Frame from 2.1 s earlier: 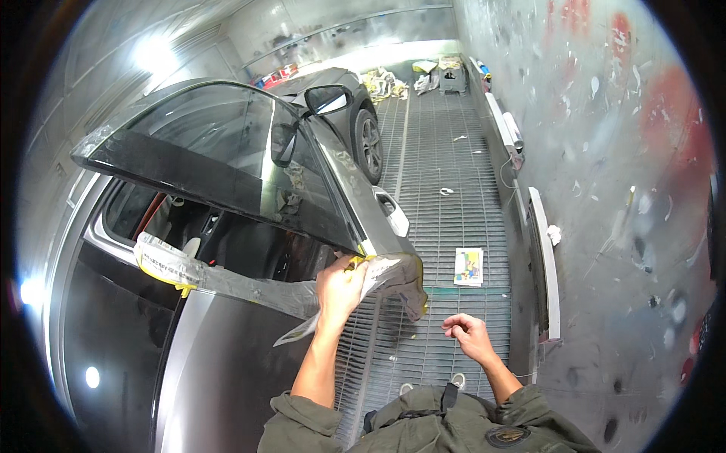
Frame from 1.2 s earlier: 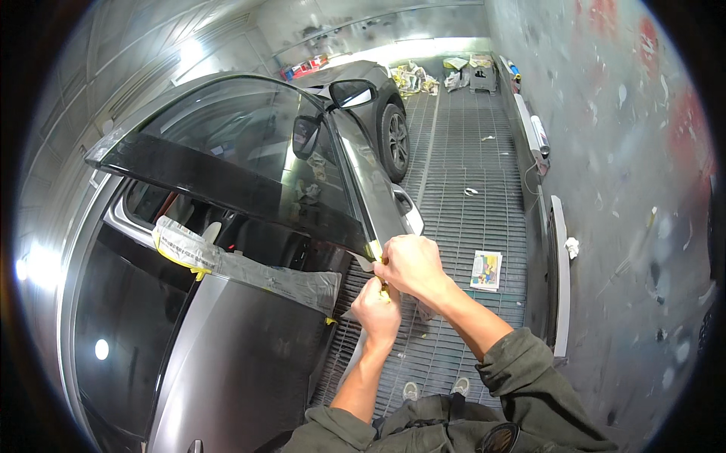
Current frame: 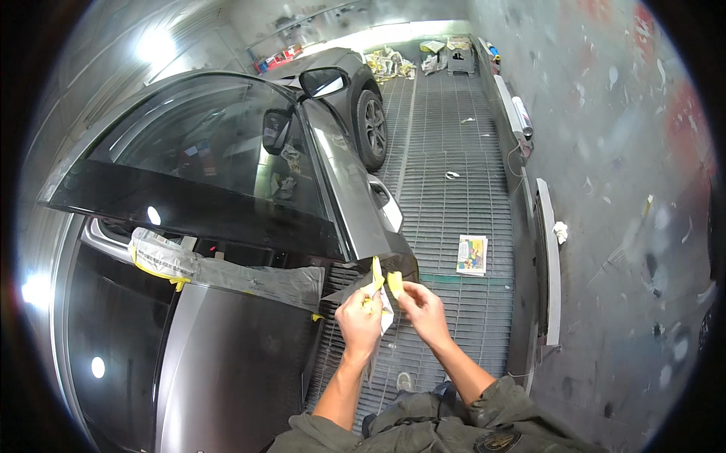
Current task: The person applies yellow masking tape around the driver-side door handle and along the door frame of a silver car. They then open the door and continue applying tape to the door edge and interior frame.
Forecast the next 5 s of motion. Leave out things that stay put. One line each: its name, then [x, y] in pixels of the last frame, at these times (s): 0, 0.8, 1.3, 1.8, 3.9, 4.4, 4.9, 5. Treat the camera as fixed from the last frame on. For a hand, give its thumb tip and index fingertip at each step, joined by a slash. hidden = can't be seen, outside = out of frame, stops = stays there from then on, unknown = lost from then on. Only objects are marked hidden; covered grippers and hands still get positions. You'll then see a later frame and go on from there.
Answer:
newspaper masking sheet with yellow tape: [383, 300] [376, 328] [377, 339] [371, 341] [447, 385] [442, 393] [427, 404] [418, 417]
left hand: [378, 293]/[373, 290] [374, 357]/[362, 347] [415, 305]/[399, 280] [382, 334]/[388, 327] [438, 303]/[435, 305] [449, 383]/[441, 389] [420, 402]/[418, 403] [411, 410]/[409, 410]
right hand: [396, 296]/[400, 287] [394, 368]/[394, 373] [381, 396]/[382, 399] [376, 416]/[378, 420] [449, 387]/[451, 389] [458, 376]/[459, 376] [435, 367]/[437, 368] [436, 341]/[437, 343]

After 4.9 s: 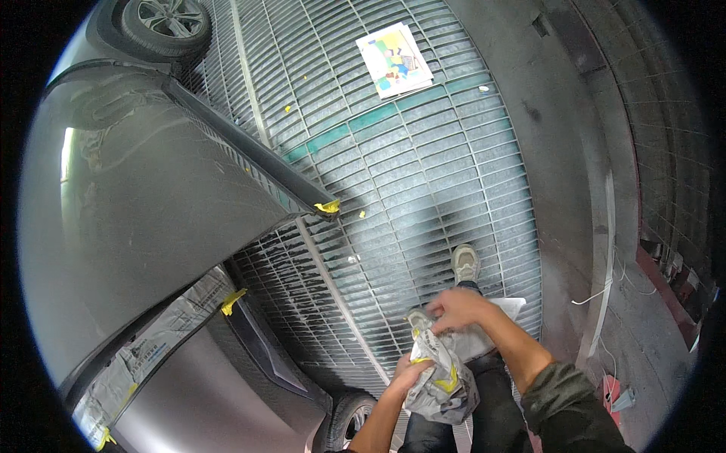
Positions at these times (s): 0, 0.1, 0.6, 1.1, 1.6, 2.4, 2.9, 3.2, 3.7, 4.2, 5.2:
newspaper masking sheet with yellow tape: [442, 374] [440, 375] [430, 394] [435, 373] [377, 451] outside outside outside outside outside hidden
crumpled yellow tape wad: [328, 207] [328, 207] [321, 207] [414, 340] hidden hidden hidden hidden hidden hidden hidden
left hand: [432, 361]/[431, 354] [425, 372]/[423, 366] [418, 391]/[417, 386] [405, 372]/[406, 364] [348, 407]/[356, 399] [324, 423]/[330, 418] [312, 425]/[322, 418] [299, 416]/[305, 407] [282, 415]/[284, 401] [235, 429]/[231, 411] [171, 431]/[185, 396]
right hand: [428, 315]/[432, 308] [405, 272]/[408, 271] [332, 206]/[337, 205] [420, 346]/[421, 343] [377, 433]/[374, 422] unknown

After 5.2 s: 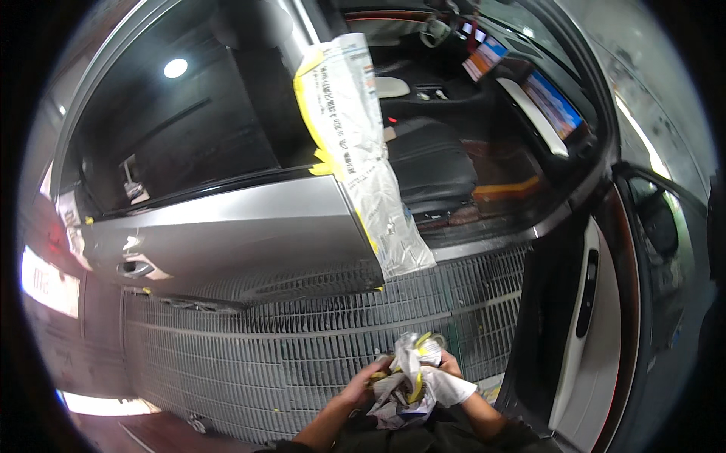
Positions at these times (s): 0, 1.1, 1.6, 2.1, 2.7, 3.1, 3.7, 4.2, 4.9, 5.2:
newspaper masking sheet with yellow tape: [415, 377] [363, 352] [358, 400] stops
newspaper masking sheet with yellow tape: [340, 108] [340, 108] [340, 108] [340, 108] [340, 108] [340, 108] [340, 108] [341, 100] [372, 114] [392, 123]
crumpled yellow tape wad: hidden [348, 452] [336, 452] [325, 414] [345, 432] [344, 427] outside [363, 442] hidden hidden
left hand: [383, 364]/[393, 359] outside/[321, 451] outside outside outside/[323, 442] [343, 443]/[332, 438] outside outside [334, 419]/[332, 420] [367, 324]/[366, 320]
right hand: [419, 366]/[417, 349] [338, 402]/[325, 373] outside [325, 430]/[303, 433] outside [338, 443]/[327, 440] [332, 382]/[326, 378] [336, 141]/[330, 135] [404, 133]/[397, 129] [435, 167]/[428, 164]

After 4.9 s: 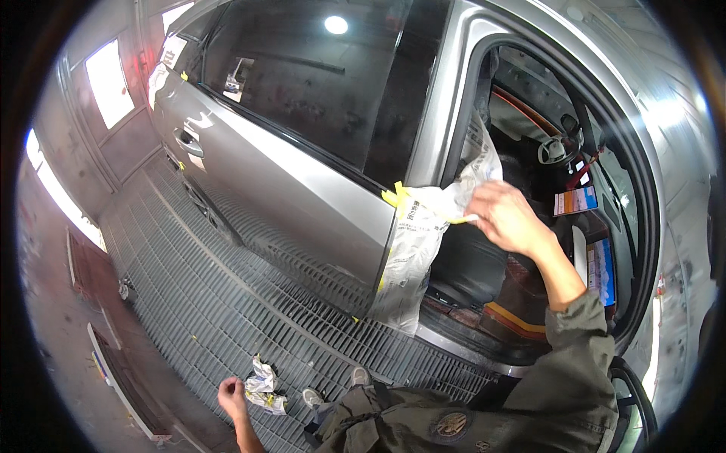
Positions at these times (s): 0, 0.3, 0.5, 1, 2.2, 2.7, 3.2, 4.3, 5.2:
newspaper masking sheet with yellow tape: [463, 187] [471, 204] [476, 217] [473, 221] [478, 218] [480, 219] [487, 227] [475, 336] [341, 397]
left hand: [237, 382]/[235, 382] [332, 335]/[333, 333] [421, 279]/[426, 282] [452, 254]/[451, 259] [453, 255]/[450, 262] [454, 258]/[452, 259] [466, 271]/[459, 275] [442, 336]/[429, 322] [320, 415]/[316, 414]
right hand: [475, 219]/[473, 212] [478, 261]/[475, 255] [472, 276]/[466, 269] [419, 194]/[423, 190] [409, 201]/[422, 203] [411, 202]/[425, 201] [417, 220]/[429, 216] [475, 325]/[484, 321] [411, 233]/[414, 225]

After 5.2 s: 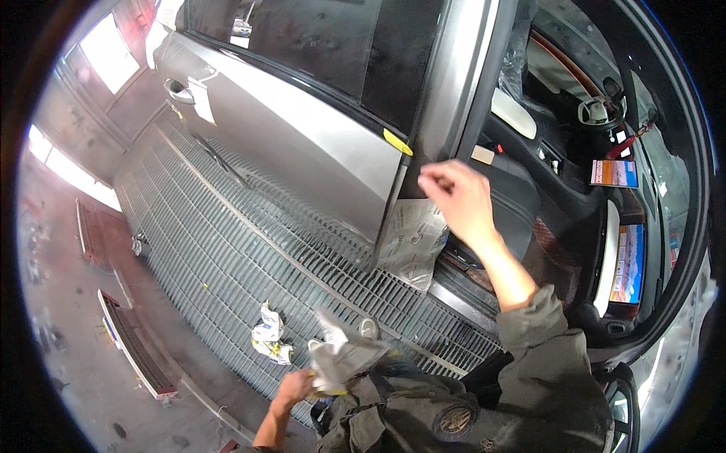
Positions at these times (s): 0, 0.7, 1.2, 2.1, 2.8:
newspaper masking sheet with yellow tape: [340, 357] [249, 405] [230, 383] [283, 368] [283, 368]
paint-dusted newspaper masking sheet: [412, 241] [412, 241] [418, 247] [428, 249] [433, 225]
left hand: [315, 378]/[312, 375] [209, 403]/[205, 402] [203, 396]/[198, 392] [244, 367]/[242, 362] [267, 383]/[264, 377]
right hand: [424, 186]/[428, 176] [398, 154]/[400, 155] [408, 218]/[406, 206] [443, 256]/[445, 251] [384, 225]/[379, 222]

